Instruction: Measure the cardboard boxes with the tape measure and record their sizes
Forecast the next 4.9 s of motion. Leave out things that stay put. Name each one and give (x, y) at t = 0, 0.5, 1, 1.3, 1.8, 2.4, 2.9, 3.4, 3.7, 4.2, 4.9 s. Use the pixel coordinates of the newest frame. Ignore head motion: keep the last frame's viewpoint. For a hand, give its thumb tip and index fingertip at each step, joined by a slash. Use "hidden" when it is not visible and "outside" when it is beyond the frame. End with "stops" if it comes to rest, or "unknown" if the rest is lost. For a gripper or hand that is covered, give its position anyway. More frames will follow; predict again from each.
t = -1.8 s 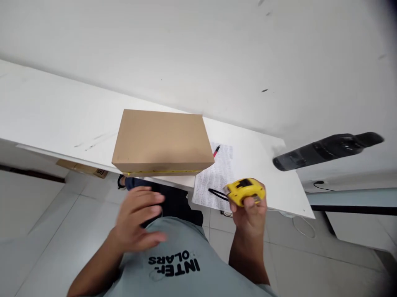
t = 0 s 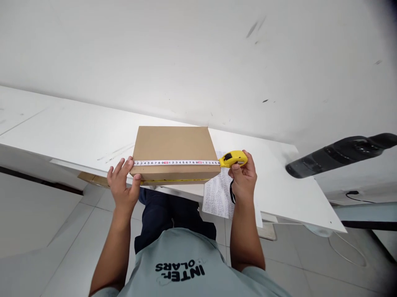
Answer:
brown cardboard box with yellow tape: (175, 153) (175, 153) (175, 153) (175, 153) (175, 157) (173, 156) (173, 159) (167, 168) (164, 166) (177, 153) (177, 162)
yellow tape measure: (234, 158) (233, 161) (213, 191) (202, 197) (203, 190) (198, 191) (211, 189) (212, 204) (214, 196) (219, 190) (209, 173)
left hand: (138, 173)/(132, 162) (136, 172)/(131, 167) (178, 207)/(176, 208) (187, 209)/(186, 206) (146, 190)/(128, 176) (130, 190)/(132, 182) (130, 190)/(135, 185) (125, 190)/(129, 190) (109, 179)/(122, 177) (147, 187)/(144, 171) (162, 211)/(157, 193)
right hand: (232, 163)/(240, 150) (233, 167)/(240, 154) (219, 189)/(220, 170) (206, 193)/(215, 175) (206, 187)/(212, 171) (204, 195)/(210, 162) (214, 188)/(213, 162) (218, 204)/(207, 185) (219, 192)/(206, 169) (220, 192)/(218, 165) (212, 173)/(225, 155)

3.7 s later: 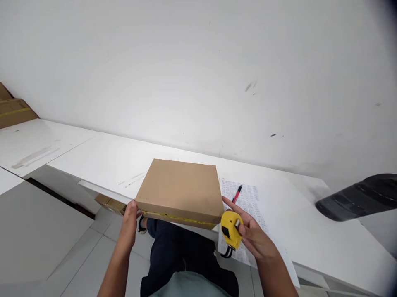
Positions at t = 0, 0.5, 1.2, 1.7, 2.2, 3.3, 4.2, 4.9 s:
brown cardboard box with yellow tape: (181, 192) (193, 181) (193, 189) (214, 191) stops
yellow tape measure: (231, 229) (237, 224) (226, 204) (235, 232) (230, 226) (250, 225) (246, 230) (256, 231)
left hand: (132, 200)/(141, 199) (164, 212)/(162, 195) (176, 242)/(173, 219) (204, 257)/(205, 244) (156, 194)/(162, 192) (170, 185)/(179, 177) (182, 174)/(178, 182) (156, 168)/(148, 186)
right hand: (237, 225)/(223, 199) (239, 226)/(235, 196) (228, 203)/(242, 185) (246, 251)/(240, 222) (232, 244)/(238, 225) (248, 236)/(255, 224) (246, 240)/(249, 225) (260, 241)/(253, 222)

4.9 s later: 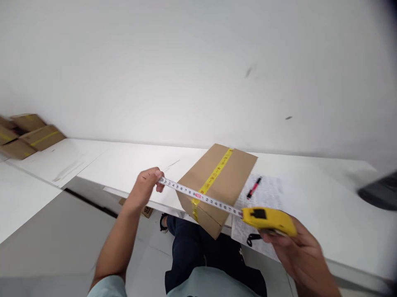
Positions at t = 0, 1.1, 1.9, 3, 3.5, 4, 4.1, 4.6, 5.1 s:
yellow tape measure: (269, 221) (270, 268) (261, 257) (256, 253) (253, 251) (250, 249) (245, 249) (228, 257) (277, 278)
red and black pen: (254, 188) (254, 188) (254, 188) (254, 188) (254, 188) (254, 188) (254, 188) (254, 188) (251, 178)
left hand: (163, 168)/(158, 185) (222, 246)/(221, 253) (223, 243)/(220, 255) (221, 243)/(216, 255) (221, 242)/(215, 253) (221, 240)/(216, 252) (222, 239)/(218, 251) (218, 240)/(227, 249) (283, 287)/(273, 252)
right hand: (277, 232)/(268, 213) (284, 284)/(277, 254) (269, 271)/(262, 244) (261, 265)/(253, 242) (258, 263)/(252, 239) (257, 264)/(249, 237) (253, 265)/(246, 238) (234, 279)/(227, 251) (261, 175)/(252, 171)

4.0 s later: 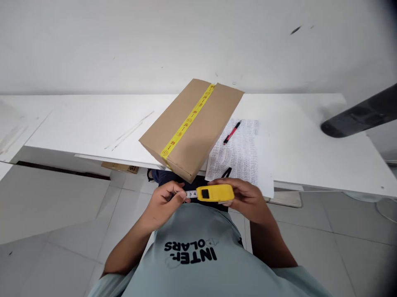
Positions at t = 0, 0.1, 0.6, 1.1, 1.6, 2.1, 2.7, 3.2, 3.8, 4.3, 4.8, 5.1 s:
yellow tape measure: (215, 194) (210, 194) (197, 200) (234, 208) (230, 142) (220, 126) stops
red and black pen: (232, 133) (232, 133) (232, 133) (223, 126) (285, 111) (269, 115) (270, 116) (272, 117) (272, 116) stops
left hand: (188, 192)/(185, 201) (190, 190)/(187, 199) (188, 190)/(197, 193) (237, 215)/(234, 189) (240, 145)/(233, 133) (228, 126)/(220, 121) (227, 124)/(219, 117) stops
right hand: (219, 204)/(215, 184) (216, 205)/(212, 186) (200, 215)/(196, 196) (234, 122)/(227, 119) (285, 96)/(268, 103) (251, 110)/(249, 122) (250, 115)/(254, 124) (251, 116)/(255, 124) (253, 115)/(258, 124) (254, 115)/(258, 124) (255, 116)/(263, 124) (255, 117)/(264, 124)

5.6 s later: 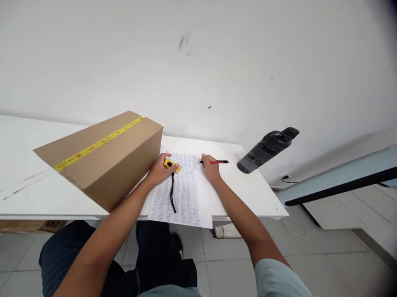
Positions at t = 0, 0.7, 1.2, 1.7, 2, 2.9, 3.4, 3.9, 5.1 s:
yellow tape measure: (172, 166) (183, 233) (101, 287) (155, 199) (122, 178) (166, 125) (164, 126) (152, 271) (123, 206)
red and black pen: (215, 162) (187, 173) stops
left hand: (178, 164)/(171, 157) (190, 289)/(177, 216) (61, 283)/(88, 290) (45, 137)/(32, 148) (73, 150)/(56, 149) (55, 216)/(51, 219) (79, 194)/(54, 209) outside (70, 170)/(76, 177)
right hand: (202, 155)/(201, 163) (183, 214)/(186, 200) outside/(83, 293) (136, 222)/(157, 194) (103, 203)/(121, 169) (169, 120)/(168, 113) (167, 120)/(166, 115) (152, 266)/(157, 254) (133, 212)/(119, 212)

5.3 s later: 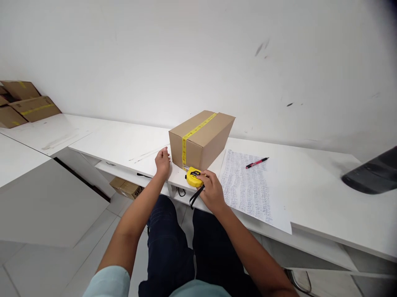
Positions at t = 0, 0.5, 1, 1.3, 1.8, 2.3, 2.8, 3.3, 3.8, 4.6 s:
yellow tape measure: (195, 177) (196, 197) (194, 203) (194, 196) (193, 173) (192, 170) (193, 170) (193, 169) (193, 169) (194, 180)
left hand: (167, 146)/(168, 150) (174, 176)/(184, 177) (187, 188)/(192, 192) (195, 180)/(190, 182) (198, 144)/(193, 145) (197, 135)/(197, 136) (198, 136)/(196, 137) (199, 137)/(197, 137) (200, 139)/(196, 139) (206, 99)/(197, 104)
right hand: (202, 184)/(194, 177) (201, 200)/(200, 195) (202, 207)/(197, 203) (188, 205)/(196, 196) (183, 173)/(196, 161) (181, 170)/(194, 165) (183, 171)/(196, 165) (188, 172)/(197, 163) (188, 175)/(196, 163) (186, 188)/(192, 175)

